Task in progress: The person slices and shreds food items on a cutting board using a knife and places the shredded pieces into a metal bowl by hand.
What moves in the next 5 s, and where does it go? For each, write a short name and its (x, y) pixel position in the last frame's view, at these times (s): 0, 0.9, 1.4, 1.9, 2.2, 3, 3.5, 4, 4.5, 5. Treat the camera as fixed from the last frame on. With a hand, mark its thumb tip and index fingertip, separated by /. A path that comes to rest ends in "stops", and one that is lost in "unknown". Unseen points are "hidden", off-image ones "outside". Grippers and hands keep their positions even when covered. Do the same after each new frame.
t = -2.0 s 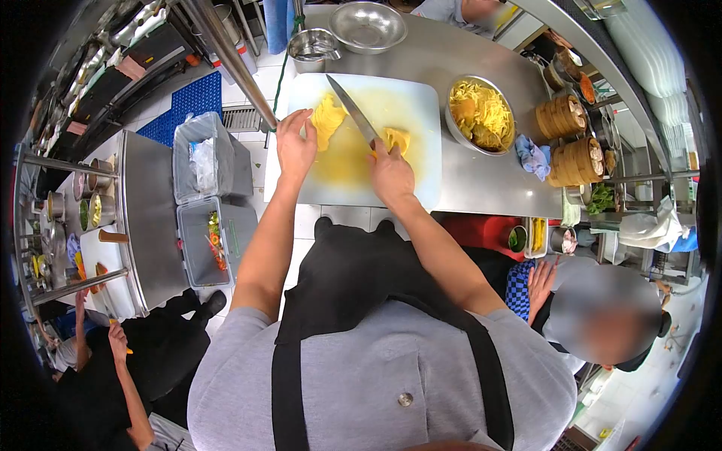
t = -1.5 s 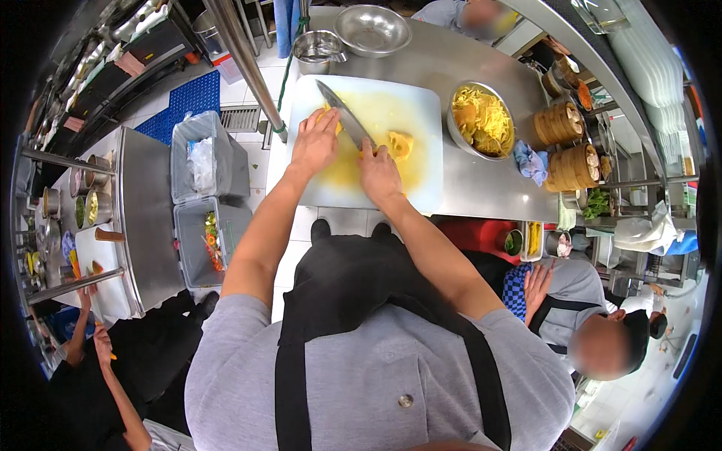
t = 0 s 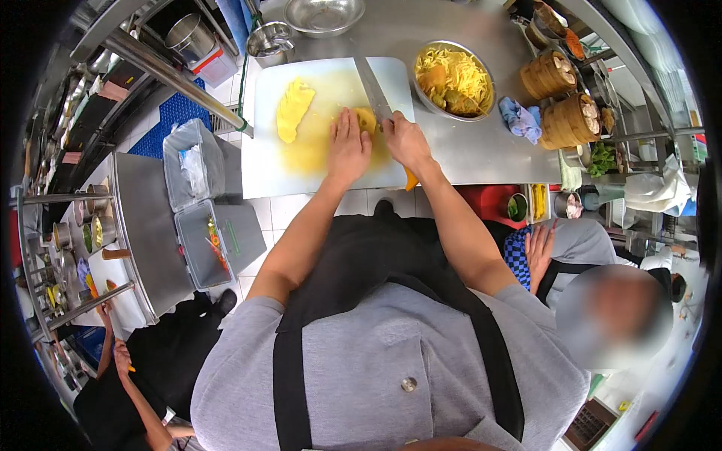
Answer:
chef's knife with orange handle: (380, 105) (387, 138) (383, 142) (388, 163) (390, 177) (339, 126) (329, 117) (382, 110) (386, 109) (380, 107)
right hand: (386, 122)/(394, 126) (397, 161)/(404, 166) (391, 163)/(400, 167) (397, 177)/(405, 182) (398, 192)/(407, 203) (351, 153)/(359, 148) (342, 151)/(344, 126) (389, 141)/(398, 145) (393, 129)/(401, 133) (386, 124)/(394, 129)

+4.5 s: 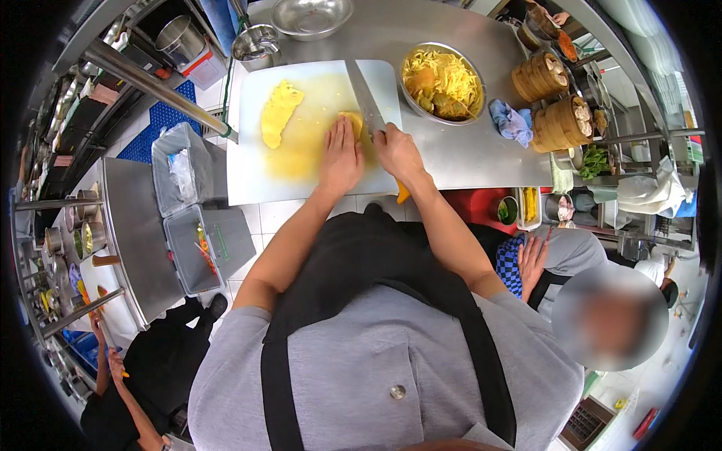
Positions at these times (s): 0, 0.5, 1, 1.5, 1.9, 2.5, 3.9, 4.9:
chef's knife with orange handle: (371, 114) (365, 111) (377, 148) (374, 146) (371, 149) (377, 171) (375, 118) (375, 109)
right hand: (379, 134)/(387, 138) (372, 129)/(380, 134) (386, 169)/(394, 174) (382, 165)/(390, 170) (382, 168)/(389, 174) (385, 188)/(393, 193) (380, 143)/(389, 150) (380, 125)/(389, 131)

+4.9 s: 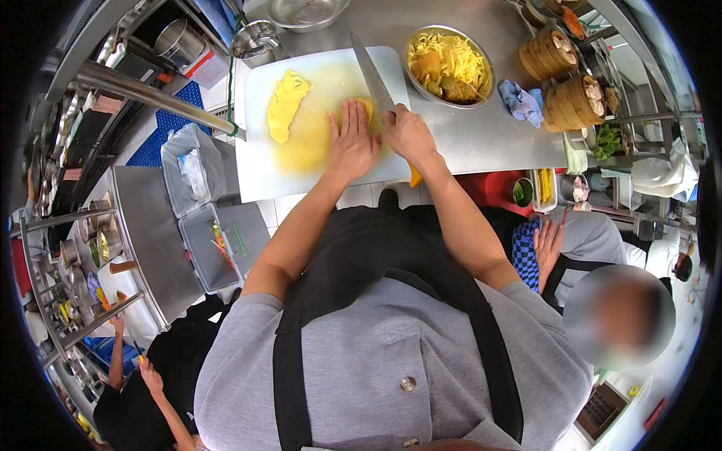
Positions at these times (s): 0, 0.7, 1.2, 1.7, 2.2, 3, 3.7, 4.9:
chef's knife with orange handle: (381, 97) (380, 106) (380, 113) (380, 119) (382, 126) (380, 129) (378, 140) (322, 105)
right hand: (388, 113)/(397, 119) (389, 122)/(396, 128) (389, 132)/(397, 139) (390, 137)/(398, 144) (391, 144)/(397, 150) (389, 147)/(396, 153) (387, 157)/(394, 163) (334, 136)/(342, 115)

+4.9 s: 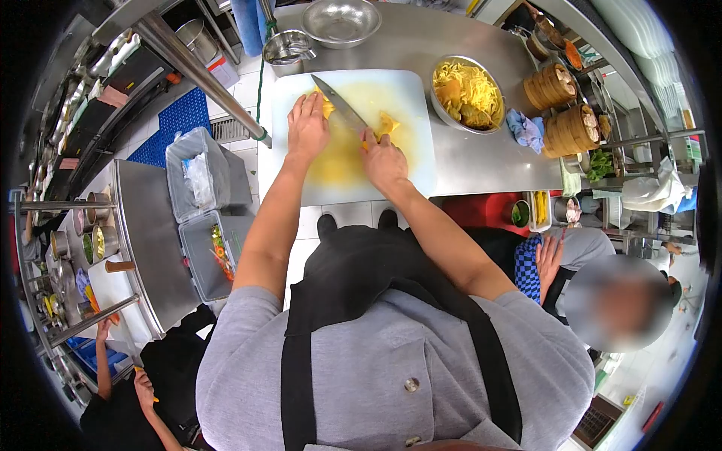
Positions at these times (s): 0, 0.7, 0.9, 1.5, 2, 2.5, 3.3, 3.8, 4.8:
chef's knife with orange handle: (353, 120) (406, 118) (414, 124) (416, 126) (417, 131) (416, 134) (416, 141) (405, 117) (408, 126)
left hand: (321, 118)/(318, 95) (334, 114)/(331, 93) (372, 134)/(373, 113) (390, 138)/(384, 125) (391, 150)/(379, 127) (391, 143)/(386, 117) (395, 139)/(375, 114) stops
right hand: (362, 151)/(370, 131) (414, 144)/(417, 149) (420, 143)/(422, 153) (422, 146)/(426, 152) (424, 151)/(428, 154) (424, 155)/(428, 158) (425, 163)/(429, 165) (414, 132)/(418, 136) (417, 140)/(421, 145)

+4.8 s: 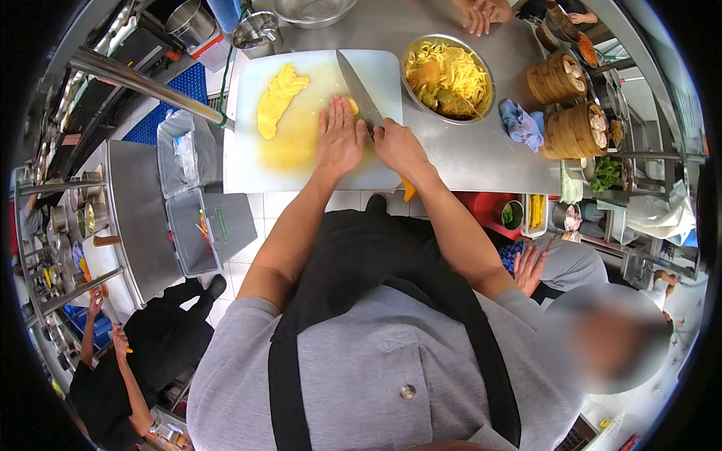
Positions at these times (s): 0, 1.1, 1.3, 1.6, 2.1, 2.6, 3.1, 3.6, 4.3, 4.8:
chef's knife with orange handle: (369, 112) (367, 116) (363, 111) (364, 114) (366, 126) (371, 154) (304, 119) (305, 128) (373, 105) (371, 108)
right hand: (377, 128)/(385, 133) (378, 137)/(385, 142) (374, 130)/(380, 135) (375, 132)/(382, 136) (376, 147)/(382, 151) (376, 168)/(381, 176) (308, 136)/(317, 143) (311, 143)/(318, 154) (379, 122)/(384, 131) (379, 127)/(385, 133)

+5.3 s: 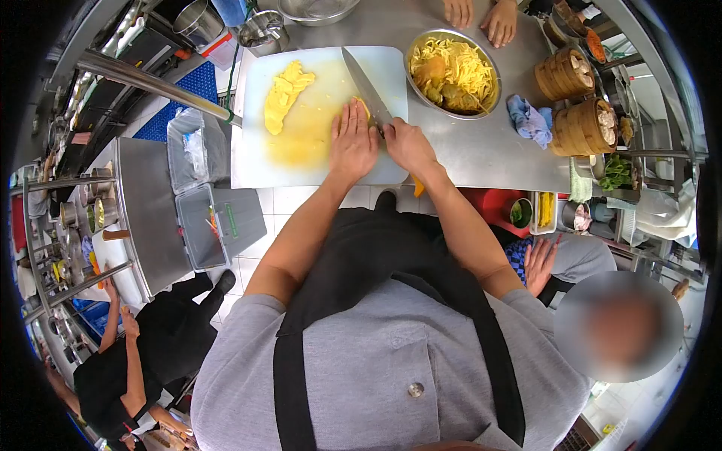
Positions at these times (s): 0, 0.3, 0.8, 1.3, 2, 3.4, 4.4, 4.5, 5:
chef's knife with orange handle: (378, 108) (377, 108) (387, 132) (390, 150) (331, 130) (381, 107) (392, 175) (394, 183) (317, 140)
right hand: (387, 126)/(393, 133) (387, 127)/(394, 132) (399, 152)/(404, 158) (400, 166)/(405, 171) (340, 143)/(350, 151) (384, 121)/(389, 131) (403, 198)/(408, 208) (404, 206)/(408, 216) (327, 154)/(340, 165)

